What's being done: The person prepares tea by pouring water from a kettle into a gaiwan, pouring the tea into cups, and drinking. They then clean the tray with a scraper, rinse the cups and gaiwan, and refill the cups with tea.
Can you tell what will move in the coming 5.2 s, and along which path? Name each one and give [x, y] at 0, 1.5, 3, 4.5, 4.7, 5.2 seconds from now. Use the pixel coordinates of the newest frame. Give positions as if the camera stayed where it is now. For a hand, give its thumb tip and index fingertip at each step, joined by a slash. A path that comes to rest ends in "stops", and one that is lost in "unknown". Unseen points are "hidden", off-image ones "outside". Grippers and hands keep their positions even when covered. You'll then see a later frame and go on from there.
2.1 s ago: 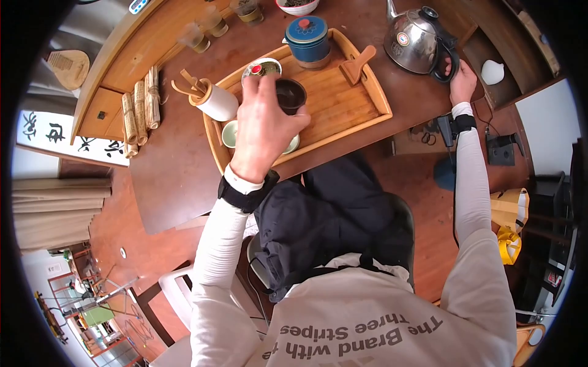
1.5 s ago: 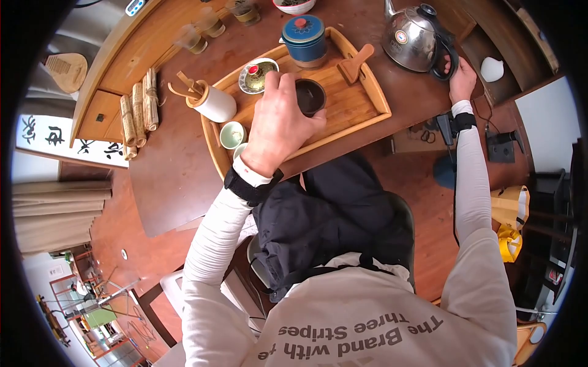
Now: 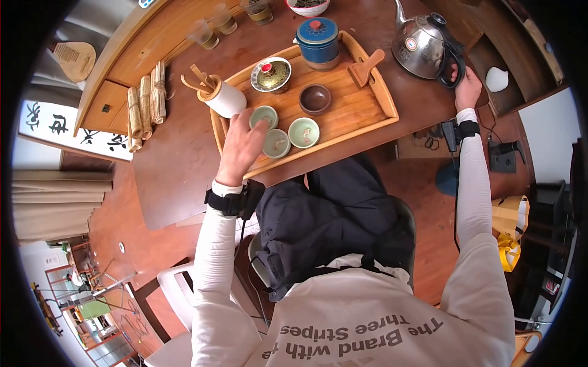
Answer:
left hand: [261, 123]/[252, 112] [333, 118]/[324, 102] [216, 160]/[218, 182] stops
right hand: [458, 66]/[453, 64] [459, 66]/[453, 64] [464, 67]/[460, 70] [303, 60]/[298, 21] [299, 57]/[295, 23] [301, 65]/[295, 22]

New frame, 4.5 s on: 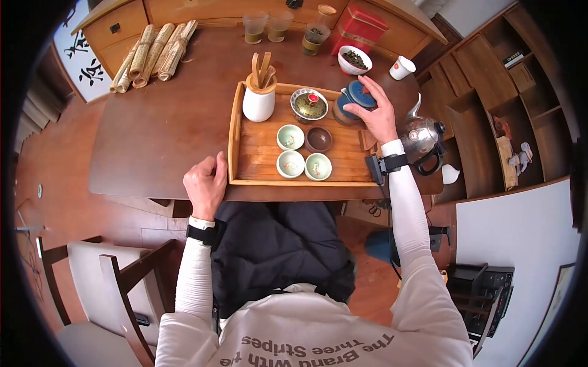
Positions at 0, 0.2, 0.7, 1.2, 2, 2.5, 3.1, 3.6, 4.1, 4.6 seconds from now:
blue teapot with red knob: [355, 101] [353, 101] [352, 102] [353, 101] [353, 99] [349, 112] [345, 127] [345, 125] [347, 121] [352, 116]
right hand: [344, 109]/[358, 78] [343, 106]/[356, 79] [339, 112]/[355, 78] [339, 110]/[356, 82] [339, 106]/[356, 80] [340, 131]/[334, 93] [341, 146]/[331, 112] [342, 143]/[330, 109] [344, 138]/[330, 108] [357, 135]/[330, 105]

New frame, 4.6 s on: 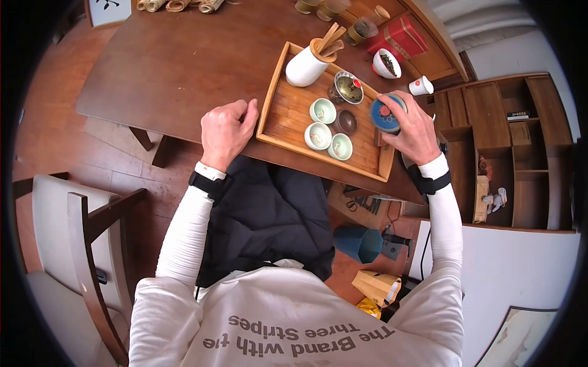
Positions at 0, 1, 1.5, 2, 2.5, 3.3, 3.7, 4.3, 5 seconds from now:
blue teapot with red knob: [389, 113] [402, 110] [401, 111] [384, 108] [364, 97] [370, 92] [367, 93] [372, 97] [355, 113]
right hand: [389, 131]/[381, 97] [401, 126]/[395, 92] [399, 128]/[393, 93] [380, 125]/[378, 89] [367, 115]/[354, 81] [376, 111]/[357, 75] [373, 111]/[356, 75] [376, 113]/[361, 80] [357, 131]/[345, 95]

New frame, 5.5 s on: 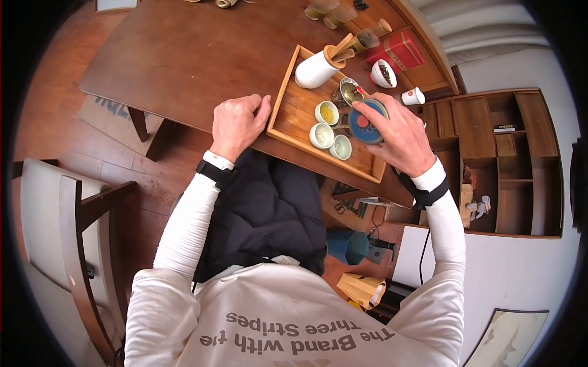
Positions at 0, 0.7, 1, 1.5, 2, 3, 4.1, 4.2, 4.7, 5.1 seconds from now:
blue teapot with red knob: [368, 121] [382, 122] [387, 122] [393, 120] [374, 121] [381, 139] [387, 139] [387, 139] stops
right hand: [371, 138]/[360, 106] [383, 137]/[372, 104] [389, 137]/[377, 103] [396, 140]/[383, 101] [373, 140]/[365, 103] [387, 155]/[375, 125] [396, 155]/[382, 124] [395, 155]/[380, 126] [392, 152]/[376, 125] [390, 153]/[377, 127]

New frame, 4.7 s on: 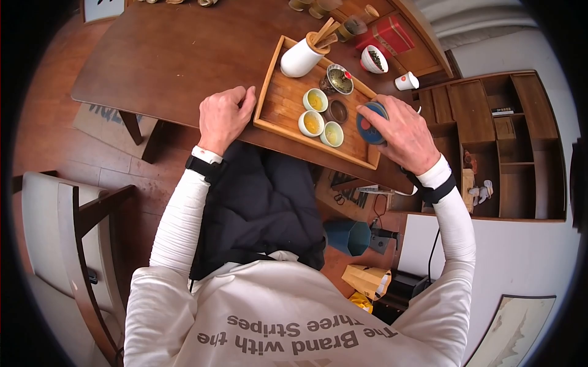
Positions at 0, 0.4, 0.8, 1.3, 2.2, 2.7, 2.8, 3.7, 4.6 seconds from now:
blue teapot with red knob: [373, 123] [373, 124] [364, 122] [353, 124] [376, 97] [373, 91] stops
right hand: [383, 135]/[363, 108] [382, 136]/[364, 109] [373, 133]/[357, 112] [360, 139]/[347, 116] [369, 98]/[388, 83] [364, 95]/[385, 76] [361, 96]/[383, 75] [394, 147]/[384, 157] [392, 145]/[384, 158]

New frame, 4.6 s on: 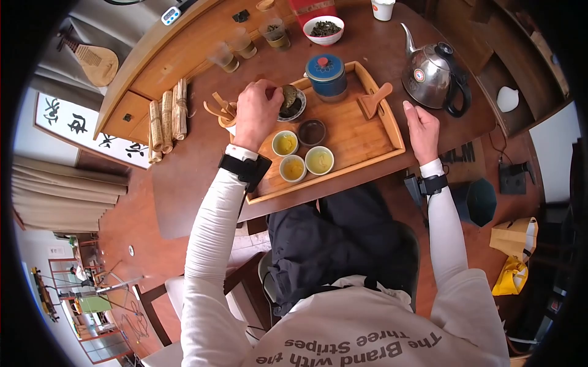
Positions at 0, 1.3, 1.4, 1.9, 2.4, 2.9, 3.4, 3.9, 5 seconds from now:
pale green teacup: [292, 169] [292, 169] [292, 169] [292, 169] [292, 169] [292, 169] [292, 169] [292, 168] [228, 134]
patterned gaiwan bowl: [290, 106] [293, 101] [293, 101] [282, 81] [291, 103] [287, 107] stops
gaiwan lid with red knob: [285, 96] [292, 98] [292, 99] [279, 80] [289, 101] [284, 105] stops
left hand: [278, 88]/[272, 89] [307, 113]/[284, 88] [305, 112]/[283, 88] [298, 90]/[272, 64] [304, 113]/[282, 86] [292, 111]/[275, 89] [230, 168]/[233, 176] [300, 179]/[279, 165] [240, 146]/[219, 121]

